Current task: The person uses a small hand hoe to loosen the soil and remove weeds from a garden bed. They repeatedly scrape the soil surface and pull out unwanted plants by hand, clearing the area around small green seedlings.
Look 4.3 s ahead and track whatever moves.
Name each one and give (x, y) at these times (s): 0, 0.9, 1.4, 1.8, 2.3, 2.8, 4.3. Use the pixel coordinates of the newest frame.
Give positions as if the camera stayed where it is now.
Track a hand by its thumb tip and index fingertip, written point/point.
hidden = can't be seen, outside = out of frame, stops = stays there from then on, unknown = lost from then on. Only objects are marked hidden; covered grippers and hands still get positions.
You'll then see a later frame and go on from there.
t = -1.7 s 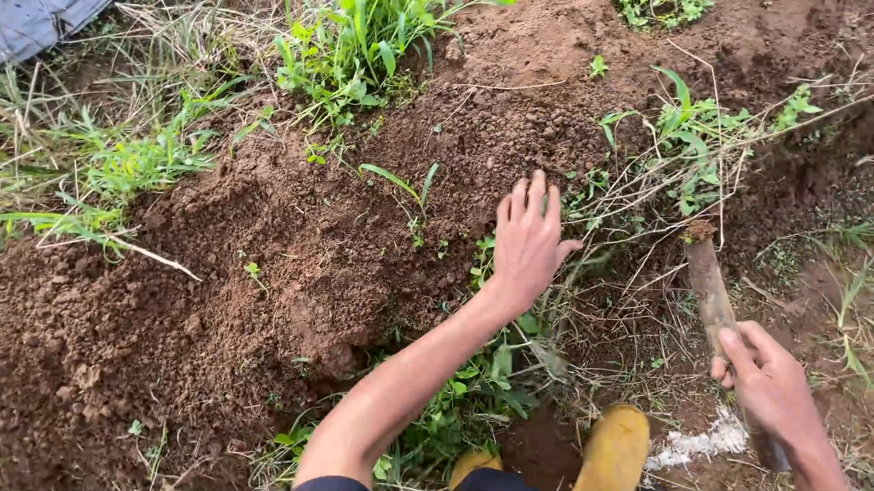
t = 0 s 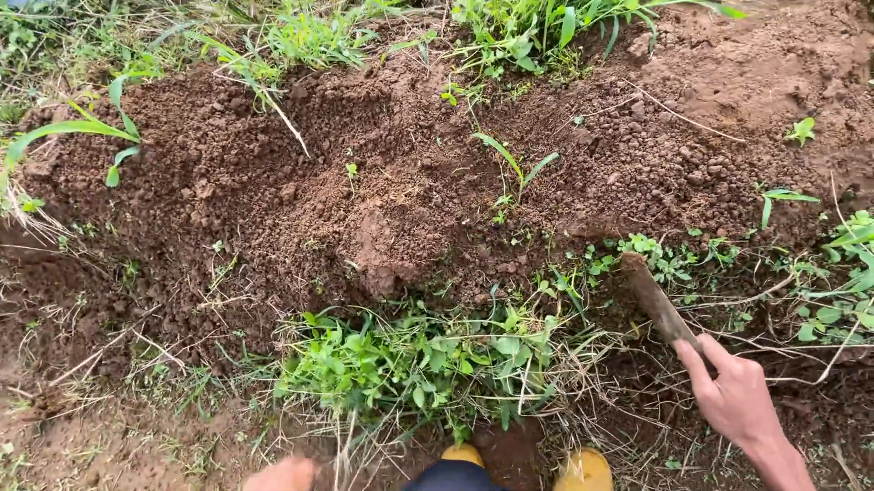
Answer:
hand hoe blade with wooden handle: (687, 342) (541, 265) (435, 283) (448, 274) (424, 278) (432, 309) (442, 275)
right hand: (683, 351)/(677, 352) (550, 282)/(551, 296) (437, 300)/(440, 295) (444, 289)/(441, 289) (430, 299)/(434, 299) (437, 324)/(443, 322) (445, 276)/(440, 271)

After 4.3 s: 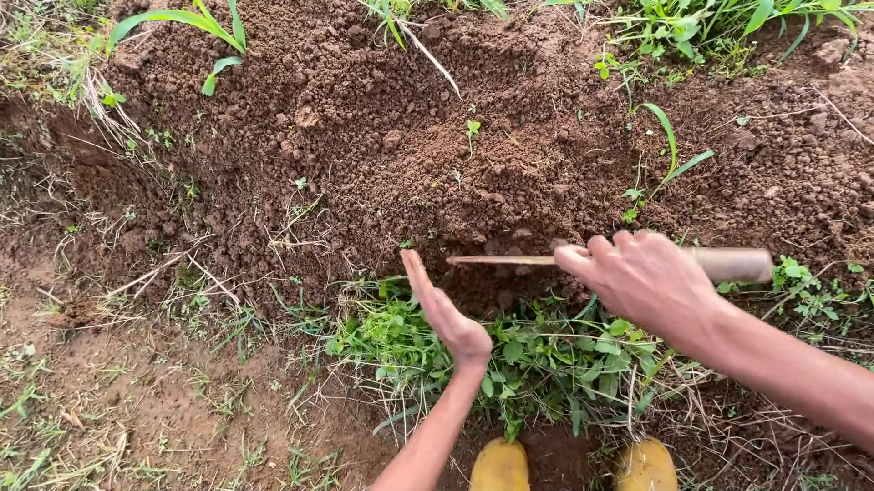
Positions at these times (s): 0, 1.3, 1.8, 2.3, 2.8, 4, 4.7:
hand hoe blade with wooden handle: (587, 261) (631, 149) (659, 257) (593, 249) (604, 244) (849, 195) (764, 103)
left hand: (429, 294)/(409, 255) (448, 319)/(456, 271) (470, 321)/(489, 280) (473, 318)/(490, 277) (567, 230)/(569, 208) (707, 192)/(700, 189) (684, 205)/(683, 197)
right hand: (594, 262)/(581, 255) (620, 163)/(647, 153) (656, 260)/(647, 272) (593, 257)/(584, 268) (605, 256)/(596, 266) (850, 201)/(849, 221) (775, 97)/(771, 101)

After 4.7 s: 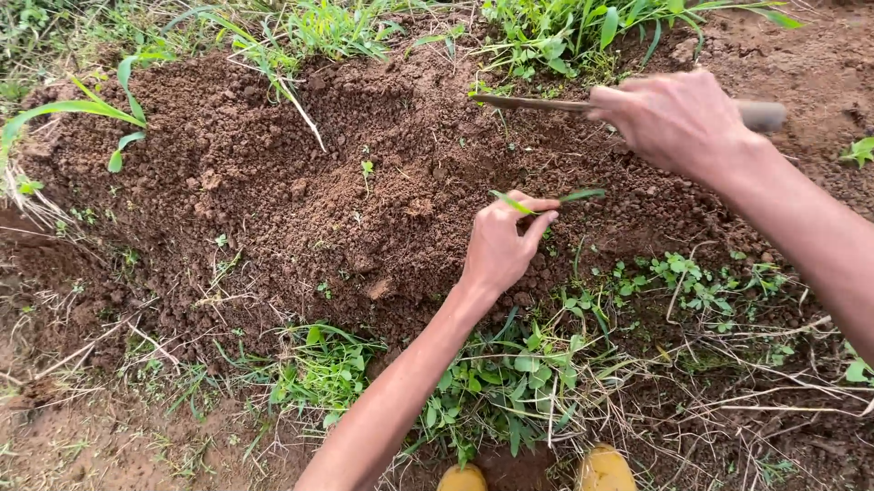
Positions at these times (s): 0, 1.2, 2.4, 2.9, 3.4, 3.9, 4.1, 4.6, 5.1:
hand hoe blade with wooden handle: (608, 108) (546, 70) (742, 109) (694, 206) (654, 219) (630, 206) (643, 223) (680, 235) (672, 263)
left hand: (552, 214)/(553, 206) (542, 215)/(542, 199) (576, 203)/(559, 173) (555, 212)/(553, 211) (541, 207)/(543, 205) (541, 216)/(549, 204) (520, 211)/(534, 192) (541, 237)/(547, 203) (545, 228)/(551, 224)
right hand: (613, 102)/(616, 105) (516, 99)/(573, 81) (711, 104)/(743, 127) (683, 203)/(706, 220) (651, 224)/(672, 245) (632, 210)/(650, 229) (645, 230)/(662, 251) (674, 243)/(684, 271) (659, 263)/(671, 285)

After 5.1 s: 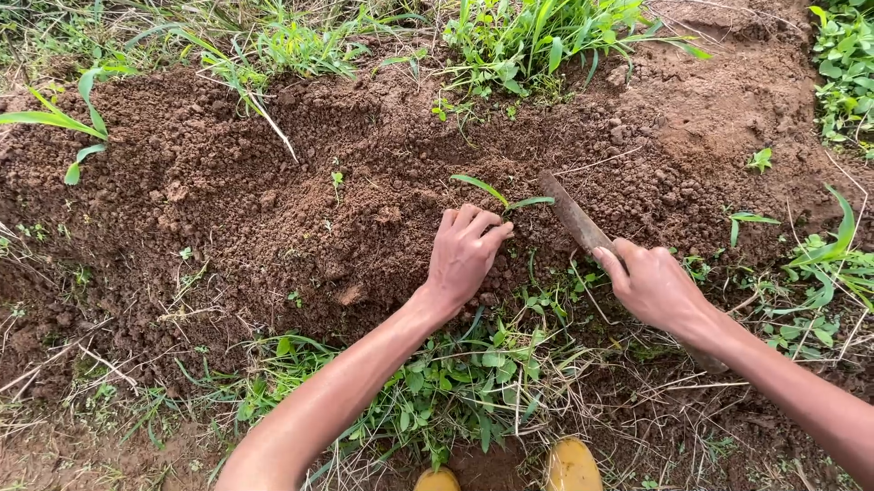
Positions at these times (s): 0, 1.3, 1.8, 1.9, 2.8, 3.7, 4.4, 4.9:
hand hoe blade with wooden handle: (612, 259) (619, 286) (607, 301) (606, 306) (592, 271) (527, 310) (576, 297) (608, 289)
left hand: (502, 232)/(507, 228) (482, 418)/(466, 426) (489, 388)/(482, 408) (471, 377)/(466, 397) (470, 469)/(467, 458) (461, 477)/(483, 456) (460, 480)/(472, 470) (493, 351)/(507, 356)
right hand: (601, 259)/(613, 279) (619, 296)/(626, 299) (592, 308)/(607, 317) (592, 317)/(608, 320) (571, 269)/(590, 280) (525, 317)/(527, 324) (576, 307)/(578, 315) (599, 294)/(598, 312)

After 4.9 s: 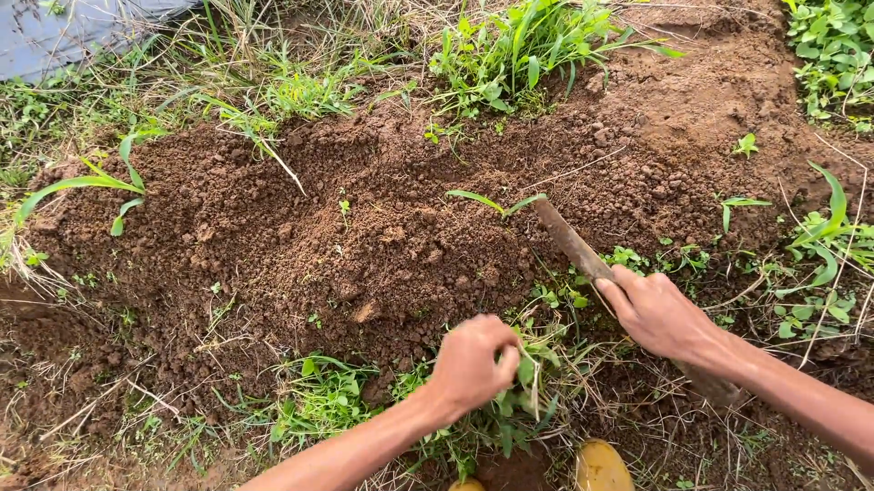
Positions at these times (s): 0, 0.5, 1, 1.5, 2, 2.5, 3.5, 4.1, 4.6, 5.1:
hand hoe blade with wooden handle: (610, 282) (581, 256) (571, 216) (599, 224) (769, 290) (693, 296) (692, 314) (694, 365) (702, 318) (639, 344)
small broadleaf weed clump: (624, 259) (624, 259) (624, 259) (624, 259) (624, 259) (651, 273) (580, 356) hidden hidden hidden
left hand: (502, 349)/(516, 353) (490, 279)/(481, 236) (483, 240)/(479, 200) (488, 225)/(485, 187) (580, 291)/(581, 268) (629, 272)/(632, 262) (586, 366)/(577, 364) (638, 330)/(632, 321) (552, 344)/(563, 312) (532, 353)/(544, 344)
right hand: (602, 287)/(604, 305) (578, 256)/(585, 276) (571, 219)/(583, 231) (599, 229)/(612, 241) (764, 296)/(754, 300) (687, 305)/(671, 321) (686, 329)/(685, 335) (681, 369)/(693, 373) (691, 325)/(708, 334) (631, 346)/(645, 351)

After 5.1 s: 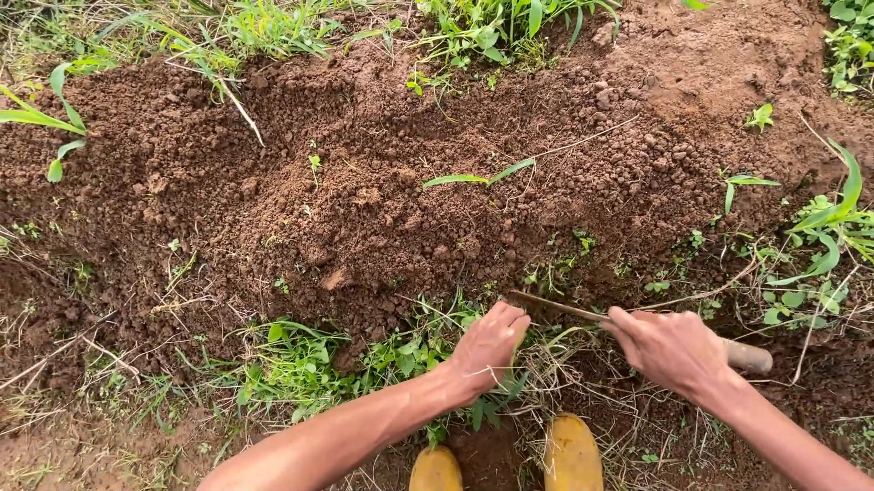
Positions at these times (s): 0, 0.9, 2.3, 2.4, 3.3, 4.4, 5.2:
hand hoe blade with wooden handle: (621, 325) (541, 271) (553, 244) (552, 243) (643, 192) (422, 227) (420, 217)
left hand: (510, 330)/(523, 320) (496, 423)/(480, 424) (495, 374)/(479, 381) (496, 376)/(479, 381) (423, 266)/(429, 258) (433, 448)/(444, 447) (443, 461)/(462, 459)
right hand: (613, 327)/(627, 331) (546, 275)/(551, 276) (540, 246)/(554, 252) (540, 245)/(554, 250) (626, 199)/(647, 212) (421, 221)/(423, 223) (418, 218)/(422, 219)

